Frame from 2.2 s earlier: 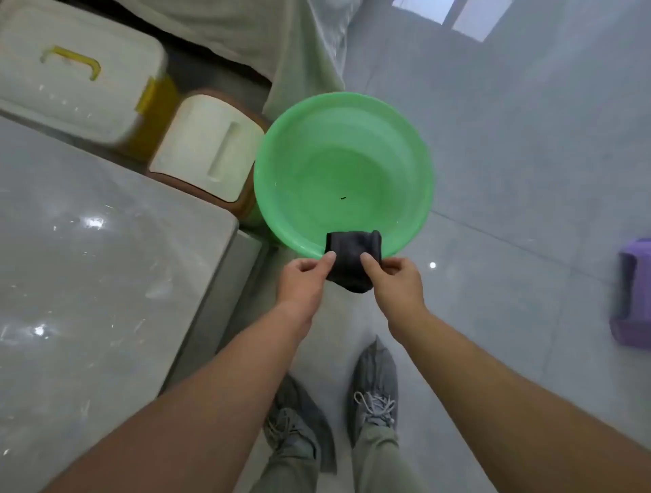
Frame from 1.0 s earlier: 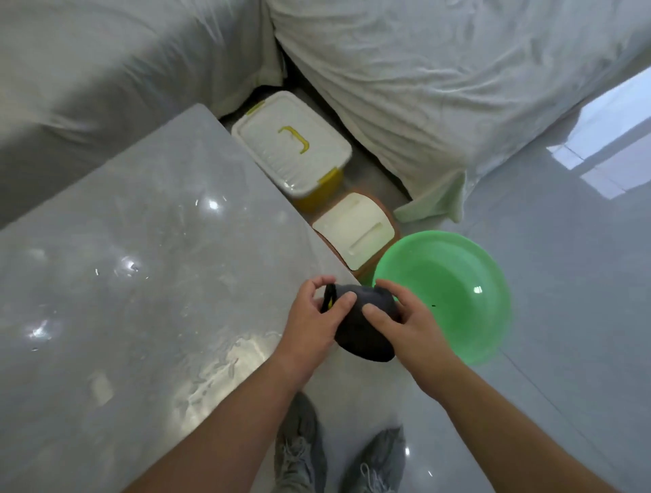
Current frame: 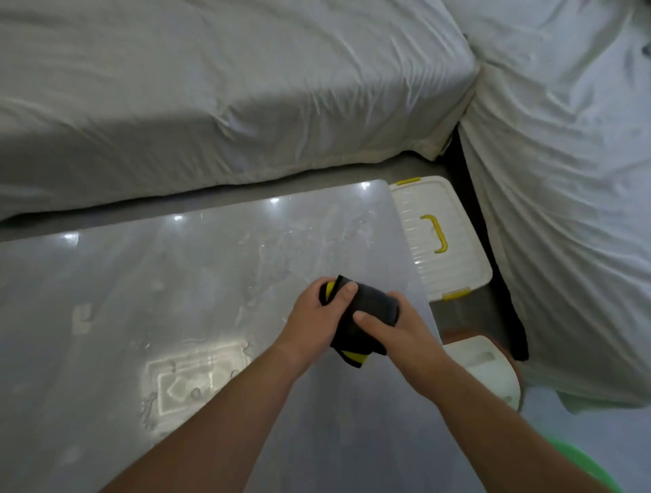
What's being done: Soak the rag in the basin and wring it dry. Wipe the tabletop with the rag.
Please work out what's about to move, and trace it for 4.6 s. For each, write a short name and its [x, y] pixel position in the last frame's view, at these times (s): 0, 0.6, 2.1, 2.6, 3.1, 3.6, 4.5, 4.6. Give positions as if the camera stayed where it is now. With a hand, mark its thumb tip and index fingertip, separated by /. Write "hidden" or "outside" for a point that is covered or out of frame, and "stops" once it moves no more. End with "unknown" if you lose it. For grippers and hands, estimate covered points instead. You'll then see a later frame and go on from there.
dark gray and yellow rag: [360, 318] [369, 197] [313, 237] [361, 200] [354, 229] [322, 233] [330, 282] [331, 263]
left hand: [352, 282]/[353, 288] [281, 237]/[266, 223] [277, 240]/[265, 223] [277, 242]/[263, 225] [278, 257]/[268, 243] [286, 298]/[271, 273] [280, 302]/[265, 272] [279, 303]/[265, 272]
right hand: [354, 316]/[364, 305] [349, 215]/[365, 191] [315, 254]/[303, 233] [357, 212]/[354, 191] [349, 242]/[344, 219] [323, 245]/[315, 220] [334, 299]/[320, 276] [328, 275]/[322, 251]

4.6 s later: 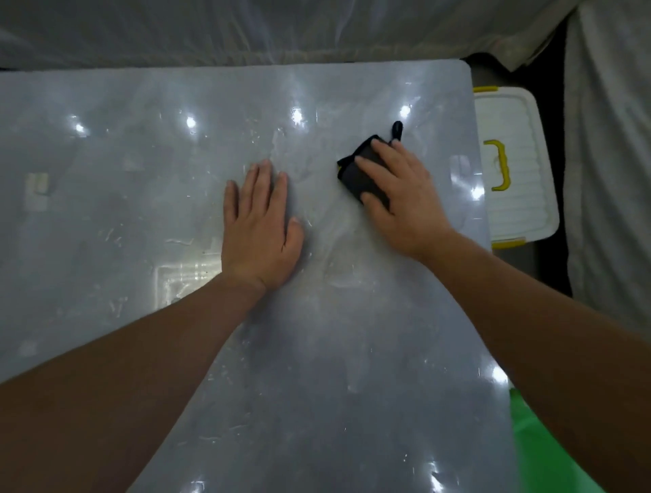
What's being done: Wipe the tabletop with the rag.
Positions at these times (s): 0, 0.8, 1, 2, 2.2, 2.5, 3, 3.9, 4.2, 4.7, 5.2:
dark gray and yellow rag: [371, 172] [399, 285] [419, 242] [389, 235] [410, 229] [434, 315] [444, 372] [343, 252] [330, 302] [305, 278] [332, 349]
left hand: [292, 216]/[278, 171] [337, 248]/[324, 211] [344, 251]/[323, 210] [349, 244]/[332, 202] [342, 236]/[327, 206] [334, 303]/[321, 266] [333, 335]/[318, 288] [281, 325]/[262, 276] [278, 316]/[257, 264] stops
right hand: [364, 189]/[361, 153] [397, 311]/[384, 274] [416, 265]/[407, 229] [390, 261]/[377, 224] [410, 253]/[399, 217] [433, 342]/[419, 303] [431, 398]/[433, 352] [331, 275]/[336, 234] [329, 330]/[319, 288] [311, 304]/[293, 271] [332, 375]/[313, 338]

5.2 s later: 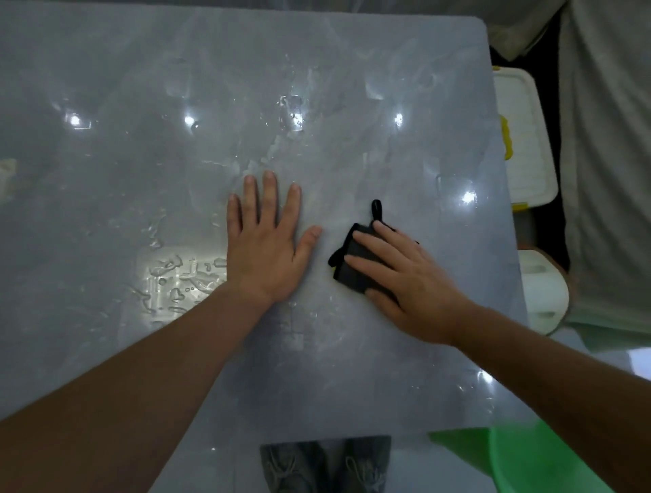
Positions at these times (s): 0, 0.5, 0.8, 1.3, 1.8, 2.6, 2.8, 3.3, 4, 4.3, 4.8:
dark gray and yellow rag: [366, 260] [364, 316] [415, 289] [465, 307] [411, 360] [365, 367] [340, 263] [279, 263] [243, 370] [255, 275] [267, 203]
left hand: [314, 226]/[291, 184] [326, 260]/[312, 225] [353, 318]/[337, 275] [370, 331]/[352, 284] [365, 329]/[353, 286] [276, 318]/[271, 277] [232, 316]/[220, 273] [214, 314]/[211, 271] [203, 315]/[206, 273] [195, 309]/[204, 278] [187, 277]/[174, 239]
right hand: [367, 285]/[348, 251] [367, 345]/[349, 310] [410, 315]/[402, 276] [471, 330]/[456, 296] [405, 391]/[400, 348] [360, 396]/[357, 351] [332, 279]/[336, 242] [277, 290]/[273, 251] [246, 400]/[237, 355] [256, 305]/[255, 263] [259, 229]/[262, 188]

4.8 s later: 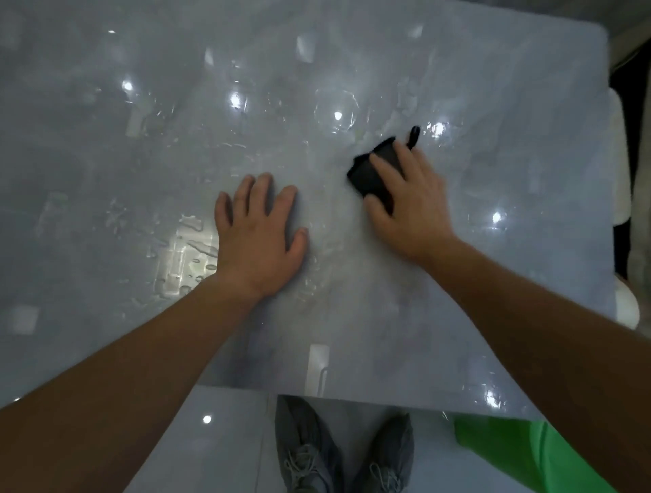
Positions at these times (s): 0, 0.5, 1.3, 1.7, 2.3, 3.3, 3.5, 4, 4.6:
dark gray and yellow rag: [381, 173] [397, 117] [411, 138] [382, 56] [395, 11] [351, 126] [349, 113] [355, 172] [359, 217]
left hand: [300, 230]/[287, 194] [329, 168]/[318, 130] [339, 106]/[323, 83] [326, 71]/[313, 36] [330, 65]/[320, 33] [255, 120]/[255, 95] [240, 149]/[244, 123] [207, 207]/[201, 173] [209, 212]/[203, 169]
right hand: [372, 195]/[376, 159] [383, 132]/[391, 101] [412, 155]/[406, 130] [385, 73]/[381, 41] [392, 26]/outside [349, 144]/[347, 115] [337, 129]/[346, 101] [341, 186]/[354, 155] [348, 233]/[359, 200]

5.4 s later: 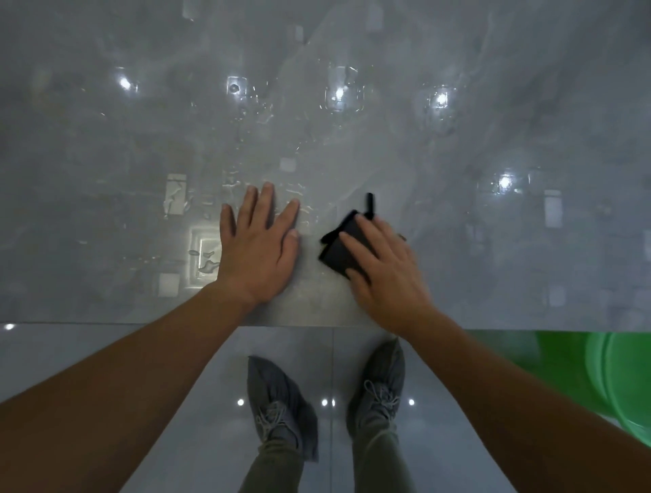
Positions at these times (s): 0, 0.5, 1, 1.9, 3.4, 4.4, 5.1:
dark gray and yellow rag: [352, 247] [379, 269] [317, 163] [255, 154] [298, 16] outside outside
left hand: [292, 230]/[292, 197] [299, 247]/[294, 214] [237, 208]/[228, 180] [192, 177]/[182, 139] [218, 30]/outside [153, 27]/[143, 5] [137, 48]/[130, 21]
right hand: [352, 268]/[349, 234] [373, 296]/[376, 258] [312, 181]/[313, 146] [253, 173]/[253, 141] [299, 29]/[296, 4] outside outside

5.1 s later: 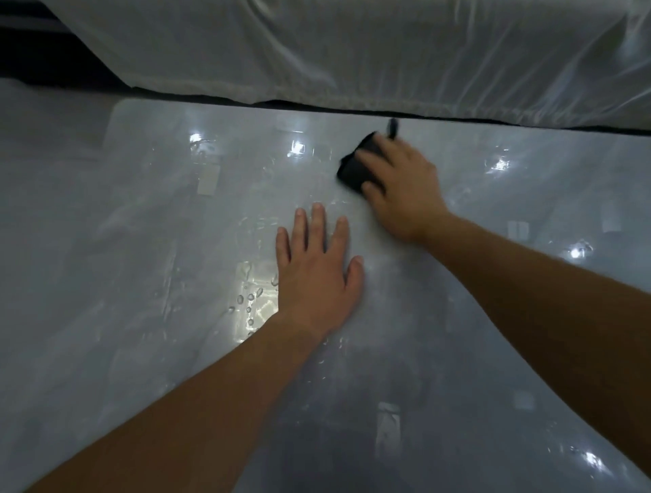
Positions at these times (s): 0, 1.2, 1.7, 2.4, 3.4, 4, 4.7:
dark gray and yellow rag: [369, 166] [486, 241] [469, 293] [468, 347] [440, 444] outside outside
left hand: [355, 256]/[339, 216] [347, 313]/[333, 259] [364, 380]/[346, 325] [366, 387]/[347, 327] [309, 480]/[302, 414] outside/[309, 455] outside/[299, 481]
right hand: [367, 183]/[364, 152] [471, 252]/[482, 222] [462, 314]/[463, 276] [452, 370]/[460, 326] [429, 470]/[440, 418] outside/[500, 491] outside

